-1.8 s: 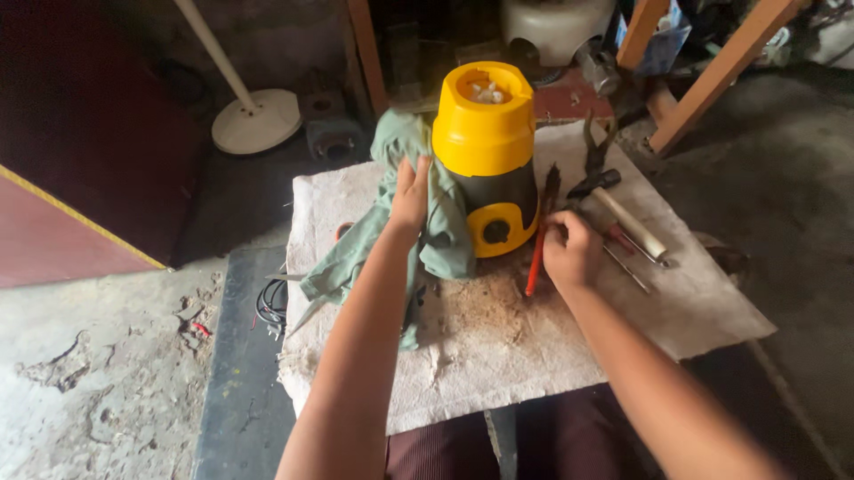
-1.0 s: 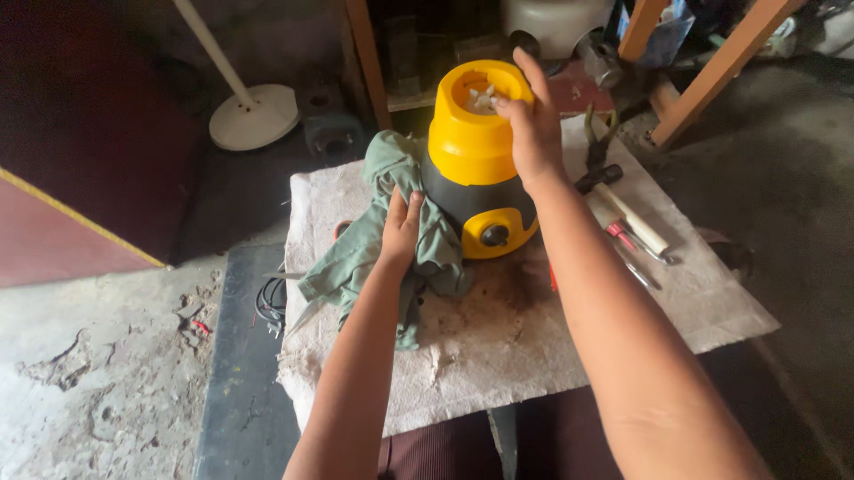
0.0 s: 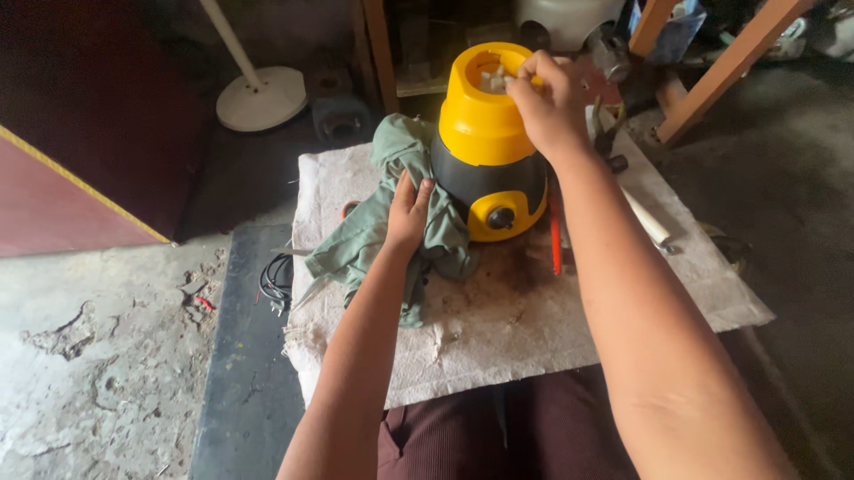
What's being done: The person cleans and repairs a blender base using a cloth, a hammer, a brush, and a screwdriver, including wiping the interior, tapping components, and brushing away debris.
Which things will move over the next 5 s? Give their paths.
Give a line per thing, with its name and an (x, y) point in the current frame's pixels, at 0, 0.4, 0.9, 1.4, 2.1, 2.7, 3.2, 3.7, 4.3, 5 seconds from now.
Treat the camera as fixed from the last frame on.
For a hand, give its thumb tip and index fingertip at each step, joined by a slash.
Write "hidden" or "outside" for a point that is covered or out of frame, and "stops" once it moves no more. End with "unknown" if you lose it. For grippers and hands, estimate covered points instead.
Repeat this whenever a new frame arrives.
right hand: (511, 85)/(522, 83) (515, 87)/(511, 58) (508, 87)/(503, 65) (513, 86)/(503, 65) (512, 85)/(515, 70) (489, 229)/(519, 236) (507, 210)/(483, 239) (505, 236)/(515, 235) (493, 223)/(513, 228) (490, 212)/(516, 230)

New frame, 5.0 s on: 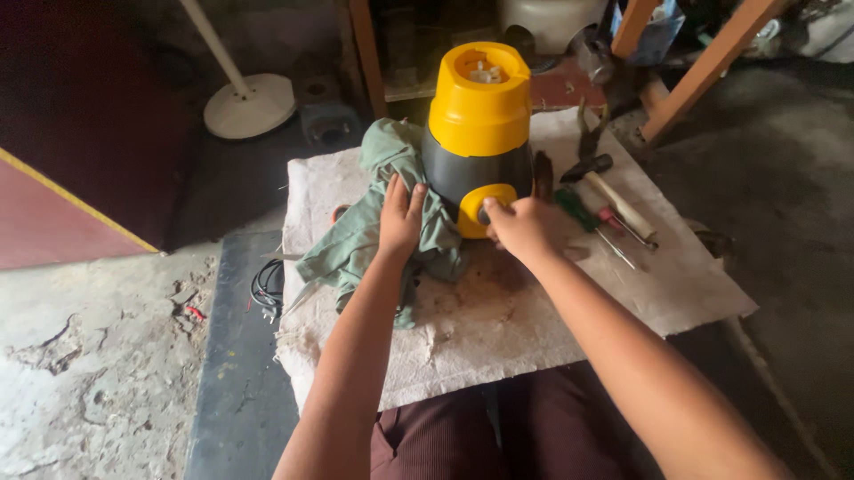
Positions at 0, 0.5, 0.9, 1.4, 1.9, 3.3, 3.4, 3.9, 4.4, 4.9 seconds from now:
left hand: (418, 187)/(410, 169) (420, 184)/(409, 165) (418, 183)/(410, 166) (419, 184)/(409, 166) (418, 184)/(410, 167) (445, 196)/(413, 164) (456, 202)/(412, 165) (506, 152)/(464, 39) (515, 160)/(484, 45) (511, 159)/(483, 53)
right hand: (481, 206)/(507, 223) (491, 207)/(488, 231) (498, 204)/(487, 223) (481, 220)/(497, 225) (485, 207)/(489, 223) (493, 217)/(515, 217) (494, 207)/(512, 230) (485, 212)/(491, 228) (493, 220)/(511, 229) (483, 236)/(510, 241)

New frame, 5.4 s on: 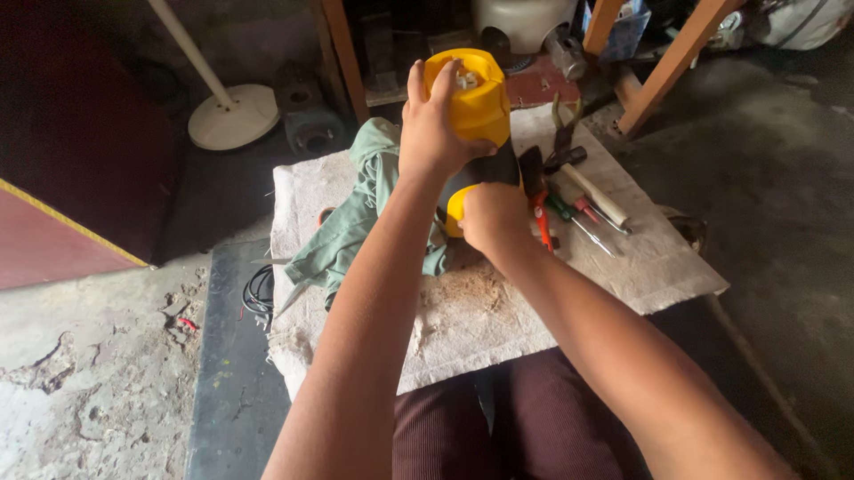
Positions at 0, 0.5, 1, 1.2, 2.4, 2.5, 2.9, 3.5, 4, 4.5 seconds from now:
green-handled screwdriver: (571, 217) (571, 217) (556, 203) (575, 167) (515, 134) (515, 134) (504, 160) (569, 189) (554, 169) (554, 169)
left hand: (489, 157)/(456, 59) (490, 160)/(454, 62) (489, 161)/(416, 67) (489, 160)/(417, 67) (479, 158)/(414, 72) (476, 159)/(416, 72) stops
right hand: (462, 225)/(483, 218) (473, 229)/(493, 219) (554, 220)/(564, 204) (561, 177)/(575, 171) (501, 133)/(544, 105) (504, 135)/(539, 104) (492, 165)/(516, 147) (553, 187)/(583, 174) (478, 208)/(486, 227) (479, 210)/(474, 224)

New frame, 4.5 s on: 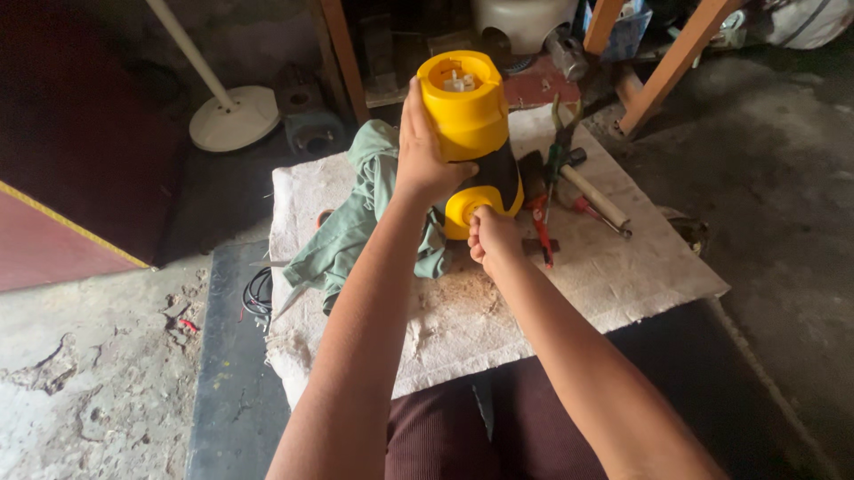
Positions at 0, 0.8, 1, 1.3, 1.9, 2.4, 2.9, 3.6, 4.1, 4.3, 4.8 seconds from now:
left hand: (474, 168)/(411, 80) (455, 232)/(408, 162) (456, 233)/(403, 162) stops
right hand: (476, 212)/(472, 227) (484, 211)/(479, 221) (498, 217)/(495, 221) (522, 254)/(515, 235) (480, 215)/(481, 201) (472, 222)/(484, 210) (475, 210)/(488, 208) (472, 217)/(485, 212) (470, 212)/(483, 212) (468, 213)/(483, 210) (466, 215)/(488, 216)

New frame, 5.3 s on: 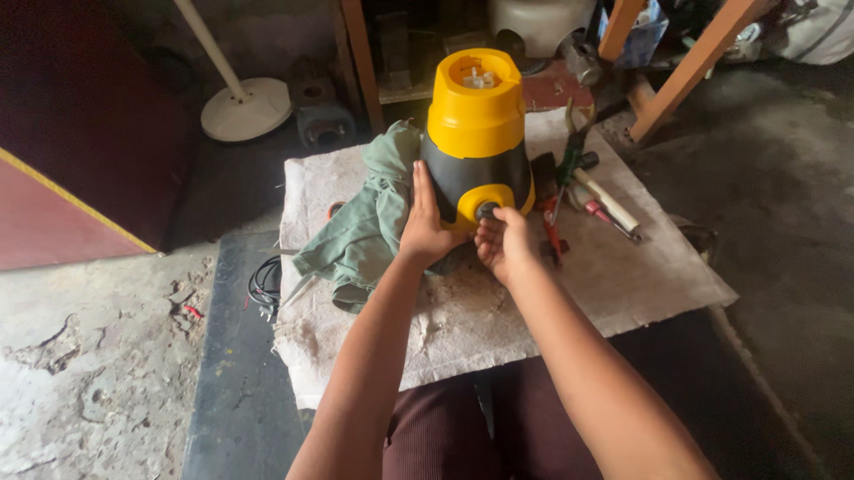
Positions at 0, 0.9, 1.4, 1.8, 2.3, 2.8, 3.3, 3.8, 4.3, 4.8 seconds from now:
right hand: (496, 210)/(485, 224) (484, 232)/(506, 211) (497, 202)/(481, 233) (483, 217)/(505, 215) (482, 221)/(491, 202) (514, 190)/(529, 187) (577, 231)/(574, 200) (584, 225)/(569, 197) (571, 230)/(563, 213) (569, 230)/(567, 214)

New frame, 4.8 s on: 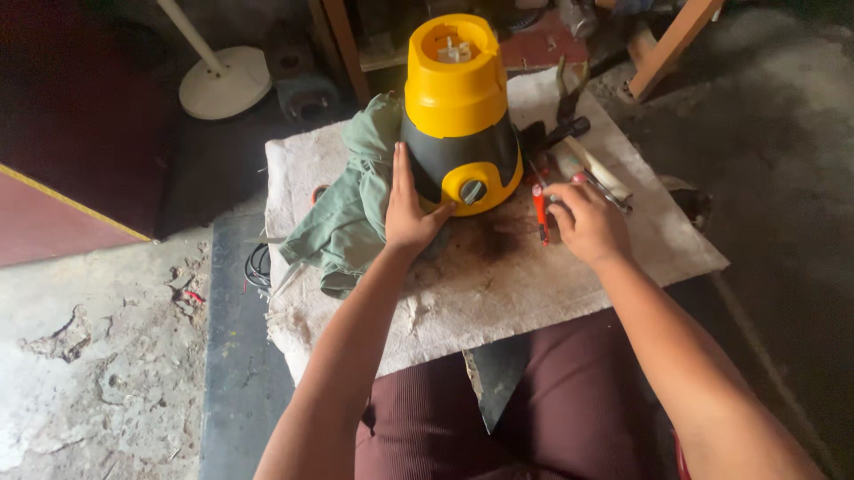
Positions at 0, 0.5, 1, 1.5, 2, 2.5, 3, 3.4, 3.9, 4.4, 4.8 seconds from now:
pale green cloth: (352, 200) (363, 196) (403, 174) (399, 123) (406, 172) (416, 124) (403, 167) (403, 165) (392, 176) (400, 114) (388, 180)
left hand: (453, 205)/(398, 141) (377, 192)/(354, 180) (401, 106)/(378, 97) (425, 37)/(392, 19) (448, 140)/(393, 120) (473, 85)/(388, 35) (439, 135)/(397, 98) (412, 108)/(409, 96) (393, 106)/(393, 102) (407, 24)/(410, 23) (389, 107)/(389, 113)
right hand: (552, 204)/(549, 188) (570, 202)/(579, 180) (575, 203)/(581, 182) (573, 198)/(575, 179) (573, 202)/(578, 183) (571, 197)/(573, 179) (459, 28)/(460, 14) (491, 26)/(479, 11) (492, 35)/(479, 43) (497, 42)/(484, 58) (491, 41)/(480, 40)

